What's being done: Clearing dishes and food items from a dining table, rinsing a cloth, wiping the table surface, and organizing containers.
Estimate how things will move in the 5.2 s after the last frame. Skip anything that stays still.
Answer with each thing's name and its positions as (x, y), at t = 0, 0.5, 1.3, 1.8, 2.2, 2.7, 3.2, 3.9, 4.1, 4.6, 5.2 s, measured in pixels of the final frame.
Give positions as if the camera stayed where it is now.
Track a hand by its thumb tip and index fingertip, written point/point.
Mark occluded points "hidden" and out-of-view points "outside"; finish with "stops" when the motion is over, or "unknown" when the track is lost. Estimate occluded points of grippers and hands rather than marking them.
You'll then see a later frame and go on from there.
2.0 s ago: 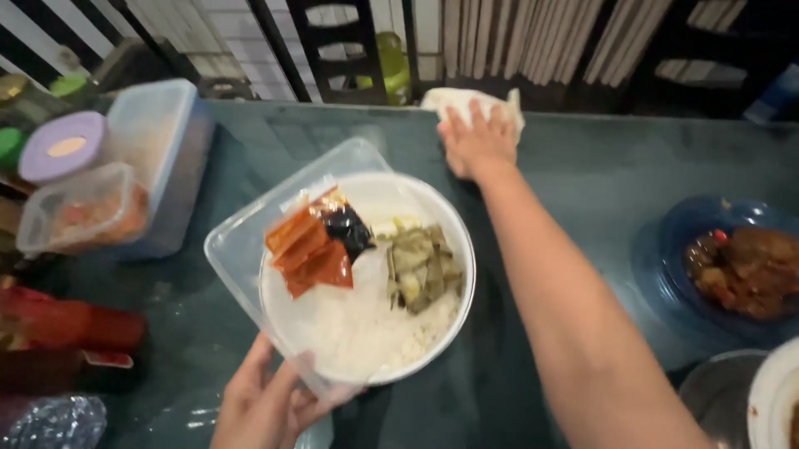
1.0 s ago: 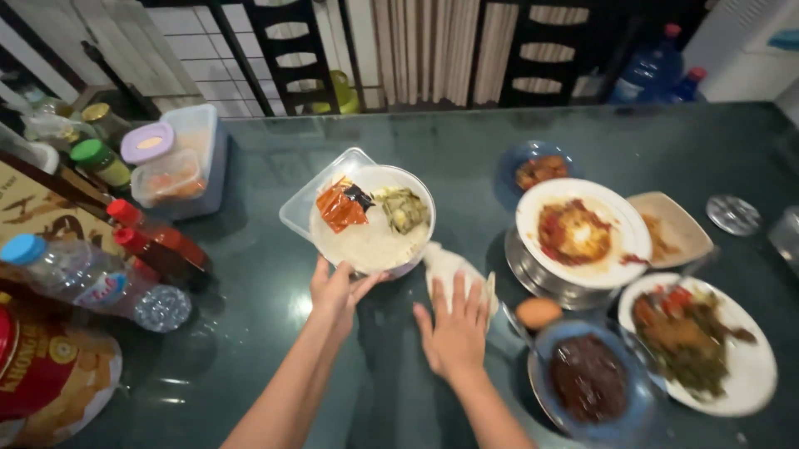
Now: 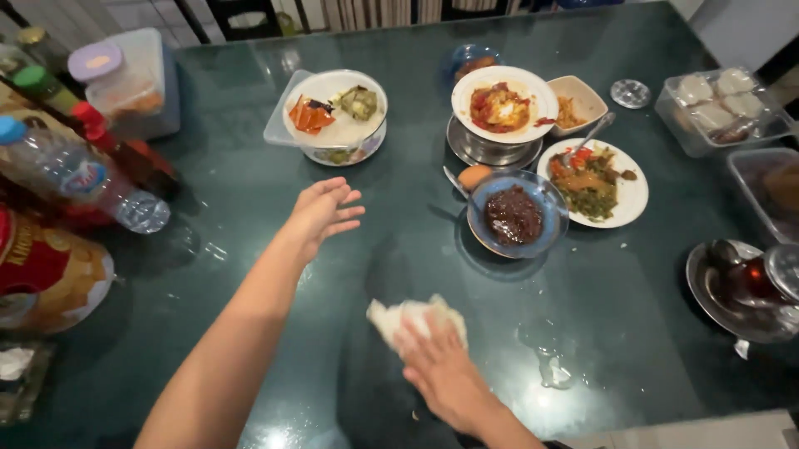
white cleaning cloth: (417, 323) (579, 410) (441, 331) stops
blue glass plate of dark sauce: (516, 215) (516, 215) (514, 215) (501, 223) (389, 229) (340, 238) (341, 252) stops
brown egg: (474, 176) (474, 176) (474, 176) (474, 176) (474, 176) (474, 176) (363, 172) (317, 151) stops
white plate of chili fried egg on metal bowl: (503, 109) (503, 109) (503, 109) (503, 109) (503, 109) (503, 109) (503, 109) (504, 116) (505, 119) (453, 135) (415, 145)
left hand: (346, 188)/(344, 182) (364, 207)/(364, 199) (474, 234)/(462, 224) (457, 233)/(455, 221) (353, 247)/(346, 232) (301, 257)/(294, 247) (279, 262)/(283, 258) (230, 198)/(228, 192) (244, 188)/(239, 182) (248, 184)/(249, 181) (305, 196)/(309, 194)
right hand: (412, 368)/(396, 334) (589, 433)/(564, 402) (540, 286)/(536, 273) (546, 239)/(544, 228) (435, 234)/(435, 226) (415, 208)/(408, 201) (380, 201)/(365, 172) (511, 176)/(520, 181) (508, 181)/(529, 177) (467, 195)/(476, 186) (449, 206)/(450, 202)

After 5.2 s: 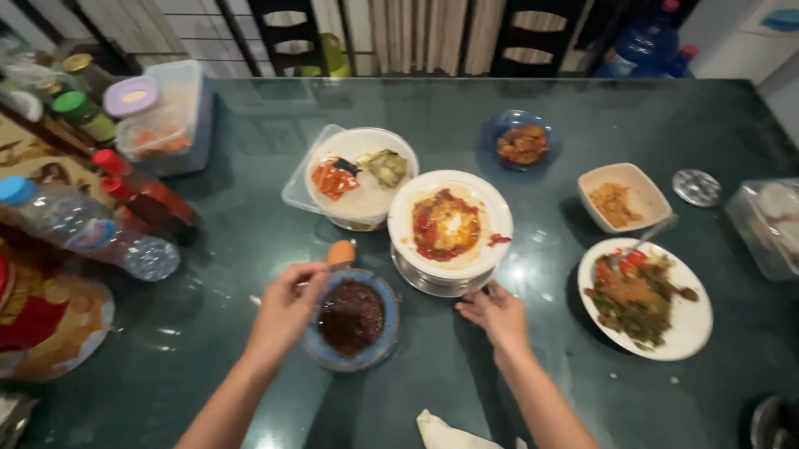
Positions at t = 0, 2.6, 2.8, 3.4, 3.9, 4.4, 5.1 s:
white cleaning cloth: (456, 434) (564, 404) (551, 325) (519, 236) (510, 171) (491, 103) (526, 196)
brown egg: (341, 253) (341, 253) (341, 253) (341, 253) (341, 253) (341, 253) (276, 333)
small blue plate of meat and chili: (521, 142) (521, 142) (521, 142) (501, 161) (455, 165) (450, 141) (450, 141)
left hand: (323, 276)/(328, 270) (517, 195)/(518, 192) (506, 167)/(506, 165) (463, 153)/(458, 145) (404, 141)/(407, 145) (346, 131)/(343, 125) (280, 352)/(258, 317)
right hand: (479, 290)/(480, 282) outside/(545, 411) (536, 364)/(530, 327) (514, 251)/(501, 232) (495, 182)/(488, 172) (468, 101)/(468, 97) (509, 209)/(506, 195)

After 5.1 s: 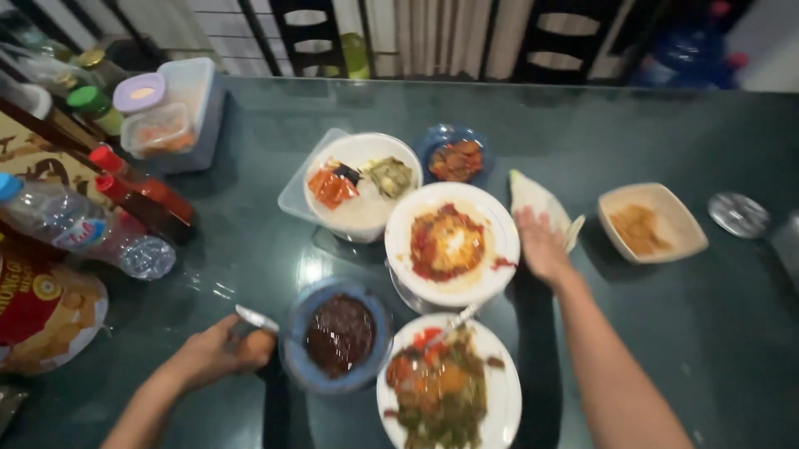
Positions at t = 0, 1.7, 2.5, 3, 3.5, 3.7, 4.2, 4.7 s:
white cleaning cloth: (542, 212) outside (640, 357) (590, 226) (529, 98) (550, 92) (612, 165) (703, 417)
brown egg: (257, 347) (373, 274) stops
square beige bowl of fried food: (650, 223) (650, 223) (631, 221) (584, 169) (523, 144) (524, 170) (508, 218) (567, 211)
left hand: (265, 363)/(248, 324) (322, 201)/(318, 199) (591, 216)/(576, 223) (534, 159)/(523, 156) (478, 142)/(472, 149) (475, 165)/(468, 173) (470, 203)/(460, 200) (565, 203)/(556, 192)
right hand: (521, 225)/(520, 209) outside unknown

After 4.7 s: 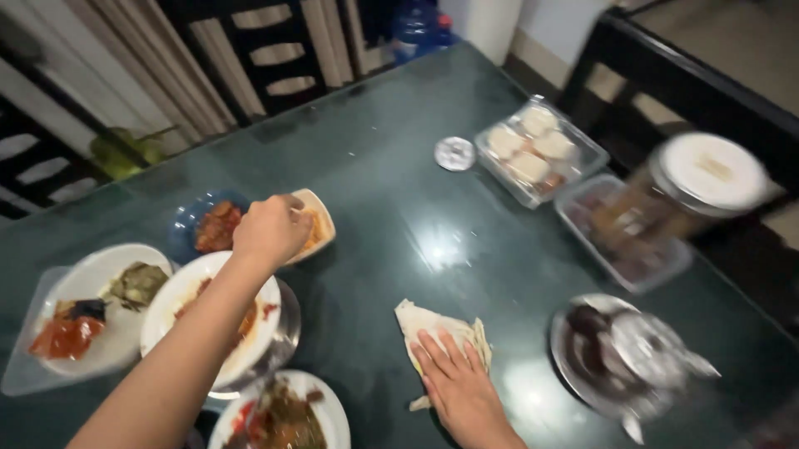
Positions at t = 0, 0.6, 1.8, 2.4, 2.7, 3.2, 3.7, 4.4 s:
white cleaning cloth: (441, 342) outside (440, 433) stops
blue glass plate of dark sauce: outside outside outside outside outside outside (129, 385) (186, 388)
left hand: (302, 219)/(300, 210) (356, 286)/(359, 275) (123, 382)/(135, 370) (130, 400)/(138, 386) outside/(81, 436) outside outside outside
right hand: (425, 380)/(411, 345) outside/(551, 441) (452, 374)/(438, 357) (343, 366)/(332, 357) (233, 426)/(245, 414) (248, 421)/(245, 424) (245, 334)/(250, 332) (276, 343)/(282, 341)

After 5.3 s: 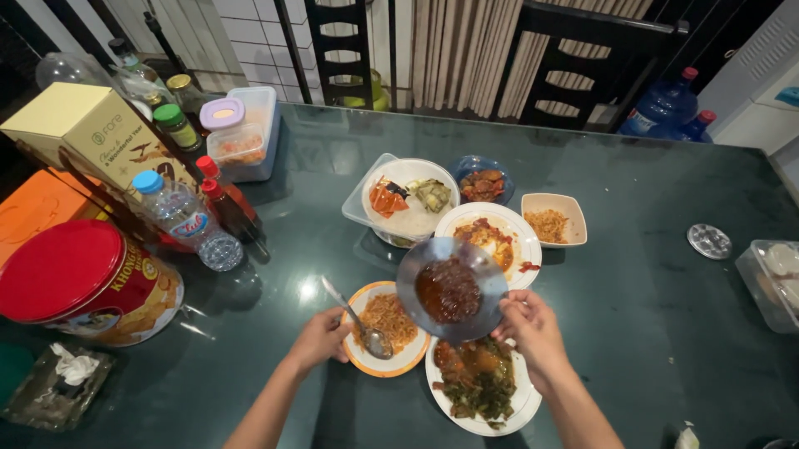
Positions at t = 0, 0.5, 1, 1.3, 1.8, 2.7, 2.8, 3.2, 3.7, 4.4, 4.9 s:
white cleaning cloth: (687, 438) (687, 438) (687, 438) (687, 438) outside (652, 250) (643, 211) (608, 128) (641, 143) (753, 371) outside
blue glass plate of dark sauce: (452, 289) (431, 308) (398, 319) (404, 308) stops
left hand: (352, 322)/(359, 319) (364, 324)/(369, 317) (348, 314)/(363, 316) (315, 292)/(311, 284) (409, 271)/(409, 264) (590, 274)/(588, 270) (591, 254)/(588, 252) (567, 208)/(564, 207) (558, 211)/(556, 211) (659, 305)/(656, 303) (675, 378)/(675, 374)
right hand: (502, 303)/(503, 304) (481, 316)/(480, 317) (443, 325)/(444, 328) (498, 342)/(499, 331) outside (570, 299)/(569, 274) (566, 255)/(563, 235) (545, 157)/(544, 145) (583, 174)/(585, 161) (634, 381)/(645, 356) outside

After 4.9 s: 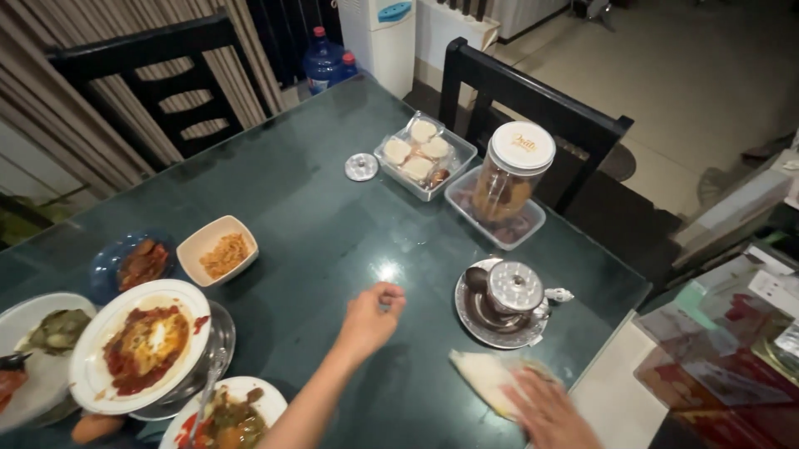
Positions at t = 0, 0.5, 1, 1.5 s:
white cleaning cloth: (499, 379) (640, 318) (629, 318) (564, 333)
metal saucer with lidded tea glass: (503, 301) (505, 313) (495, 315) (410, 326)
left hand: (400, 301)/(403, 296) (459, 317)/(457, 318) (442, 323)/(443, 324) (371, 328)/(360, 325)
right hand: (519, 420)/(506, 386) (672, 363)/(670, 339) (637, 345)/(658, 345) (593, 375)/(591, 357)

